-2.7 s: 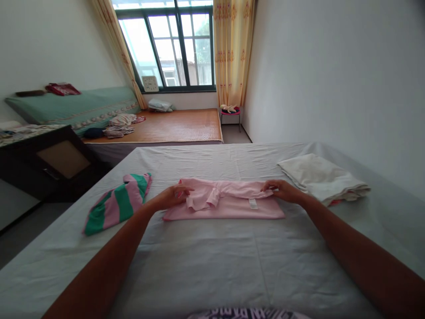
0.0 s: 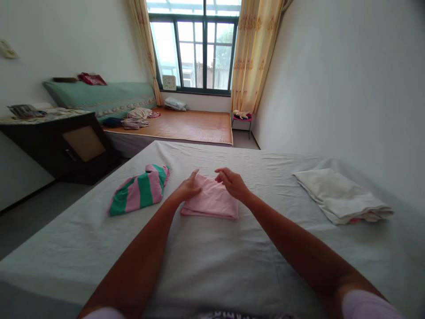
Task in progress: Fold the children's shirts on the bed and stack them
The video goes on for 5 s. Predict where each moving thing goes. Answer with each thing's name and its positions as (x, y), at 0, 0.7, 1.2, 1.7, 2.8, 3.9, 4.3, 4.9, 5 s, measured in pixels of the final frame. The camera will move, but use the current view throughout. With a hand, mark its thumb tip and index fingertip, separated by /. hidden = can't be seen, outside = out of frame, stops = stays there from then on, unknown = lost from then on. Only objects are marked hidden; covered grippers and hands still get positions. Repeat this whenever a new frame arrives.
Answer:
light pink shirt: (211, 198) (218, 198) (221, 193) (346, 186) stops
green and pink striped shirt: (140, 191) (140, 191) (140, 191) (140, 191) (136, 190) (208, 172) (212, 189) (232, 179) (237, 177)
left hand: (202, 189)/(201, 170) (210, 190)/(213, 183) (206, 179)/(208, 176) (207, 183)/(208, 180) (160, 177)/(158, 174) (211, 164)/(208, 162) (212, 188)/(212, 187) (194, 188)/(197, 186) (191, 175)/(192, 171)
right hand: (219, 173)/(214, 172) (230, 188)/(236, 178) (238, 180)/(239, 167) (371, 190)/(388, 183) (262, 191)/(259, 184) (271, 185)/(268, 180) (253, 196)/(248, 188) (289, 172)/(285, 169) (299, 167)/(294, 164)

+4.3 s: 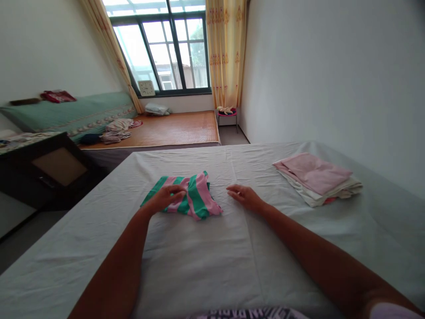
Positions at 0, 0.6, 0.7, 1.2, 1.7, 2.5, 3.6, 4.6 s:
green and pink striped shirt: (189, 196) (208, 183) (210, 180) (217, 197) (217, 196) (217, 192) (205, 182) (223, 203)
left hand: (186, 196)/(188, 195) (170, 199)/(173, 196) (161, 188)/(163, 183) (163, 180)/(165, 176) (184, 188)/(186, 188) (184, 219)/(194, 202) (168, 186)/(168, 186) (176, 225)/(179, 223)
right hand: (230, 196)/(225, 189) (259, 166)/(257, 163) (267, 161)/(264, 158) (253, 173)/(252, 166) (249, 176)/(247, 174) (262, 203)/(266, 200) (237, 182)/(232, 178) (274, 198)/(271, 202)

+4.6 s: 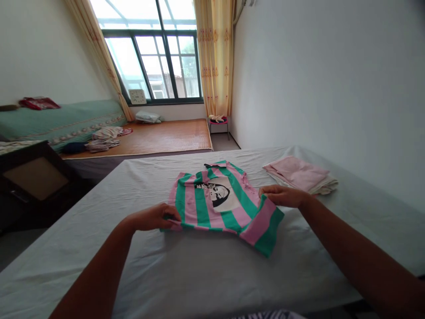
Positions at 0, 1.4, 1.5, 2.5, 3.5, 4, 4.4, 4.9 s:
green and pink striped shirt: (220, 203) (214, 198) (214, 196) (216, 196) (214, 198) (212, 197) (214, 197) (214, 201)
left hand: (176, 227)/(178, 225) (172, 209)/(175, 206) (173, 196)/(174, 193) (172, 206)/(175, 198) (177, 180)/(178, 176) (180, 176)/(180, 176) (175, 193)/(177, 191) (181, 205)/(187, 201)
right hand: (266, 196)/(264, 199) (254, 192)/(257, 197) (250, 185)/(253, 190) (254, 187)/(250, 182) (235, 157)/(236, 155) (227, 152)/(228, 153) (248, 173)/(246, 173) (250, 194)/(246, 194)

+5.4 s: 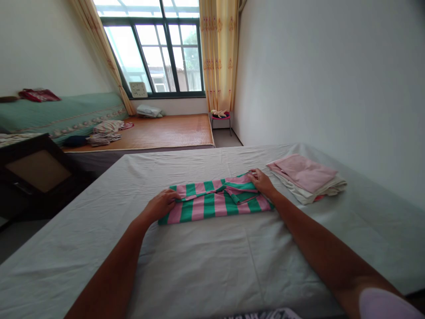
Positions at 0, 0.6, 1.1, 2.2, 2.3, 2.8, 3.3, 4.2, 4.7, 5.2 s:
green and pink striped shirt: (214, 198) (208, 200) (208, 200) (237, 195) (241, 196) (239, 195) (234, 196) (234, 197) (233, 199) (238, 195)
left hand: (175, 202)/(181, 201) (173, 192)/(175, 187) (176, 193)/(178, 187) (222, 177)/(225, 173) (238, 178)/(241, 172) (228, 189)/(231, 183) (226, 200)/(225, 188) (226, 210)/(224, 193) (227, 212)/(220, 193) (225, 211)/(220, 193)
right hand: (249, 175)/(248, 172) (232, 196)/(227, 187) (232, 197)/(226, 189) (262, 170)/(257, 175) (262, 170)/(258, 175) (248, 180)/(240, 175) (240, 188)/(237, 179) (241, 189)/(237, 183) (227, 192)/(222, 186) (245, 185)/(249, 174)

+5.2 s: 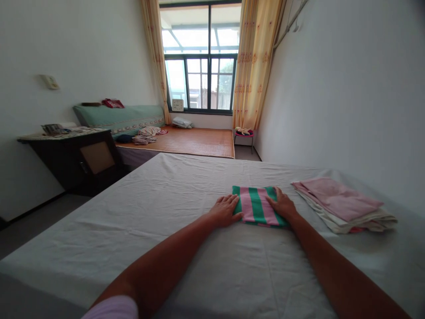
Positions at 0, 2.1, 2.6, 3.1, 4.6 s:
light pink shirt: (339, 198) (339, 198) (324, 194) (308, 191) hidden
green and pink striped shirt: (258, 206) (335, 191) (329, 184) (321, 175) (123, 221)
off-white shirt: (347, 224) (347, 224) (333, 215) (316, 204) (164, 206)
coral red shirt with white trim: hidden (354, 226) (343, 216) (329, 205) (187, 181)
left hand: (245, 216)/(241, 199) (239, 208)/(240, 201) (239, 210)/(241, 203) (241, 201)/(244, 192) (123, 180)/(123, 179)
right hand: (267, 198)/(272, 188) (362, 199)/(368, 201) unknown

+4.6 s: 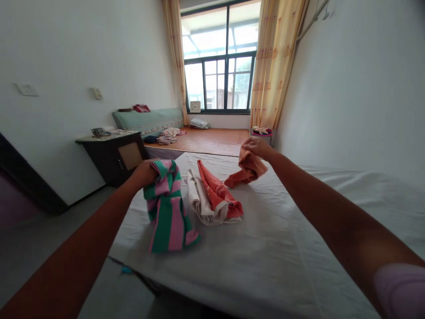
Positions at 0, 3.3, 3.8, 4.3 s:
green and pink striped shirt: (167, 208) hidden (165, 170) (168, 200)
off-white shirt: (199, 198) (194, 189) (196, 191) (197, 194)
orange shirt: (248, 167) (254, 189) stops
right hand: (242, 148)/(244, 146) (211, 206)/(211, 207) (211, 209)/(209, 207) (211, 211)/(209, 211)

